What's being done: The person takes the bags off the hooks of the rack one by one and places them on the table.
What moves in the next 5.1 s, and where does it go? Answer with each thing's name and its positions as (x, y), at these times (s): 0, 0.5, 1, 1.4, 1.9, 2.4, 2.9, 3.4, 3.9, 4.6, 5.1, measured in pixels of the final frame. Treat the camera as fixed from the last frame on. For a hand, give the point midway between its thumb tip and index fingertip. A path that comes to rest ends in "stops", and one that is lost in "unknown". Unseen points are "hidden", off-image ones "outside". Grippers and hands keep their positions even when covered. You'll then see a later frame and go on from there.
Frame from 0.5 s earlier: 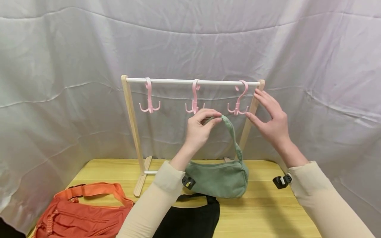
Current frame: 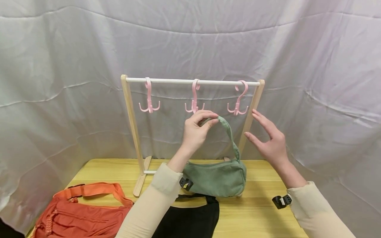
left hand: (219, 118) (216, 119) (214, 120) (210, 120) (205, 120) (199, 119) (193, 124) (189, 133) (189, 143) (188, 155) (189, 163)
right hand: (251, 125) (244, 144) (237, 159) (234, 160) (234, 161) (238, 159) (241, 158) (242, 157) (243, 157) stops

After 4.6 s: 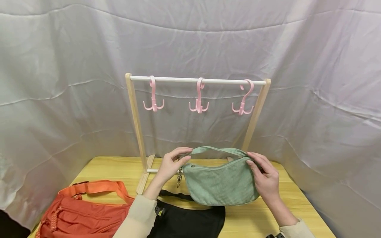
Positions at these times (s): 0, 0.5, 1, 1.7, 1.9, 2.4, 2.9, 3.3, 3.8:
green corduroy shoulder bag: (221, 184) (221, 184) (222, 186) (224, 189) (227, 191) (238, 194) (248, 198) (255, 202) (266, 207)
left hand: (192, 154) (193, 163) (193, 167) (197, 167) (200, 168) (212, 171) (223, 174) (232, 177) (242, 182)
right hand: (249, 157) (250, 158) (250, 159) (253, 163) (256, 164) (267, 168) (277, 172) (283, 176) (290, 179)

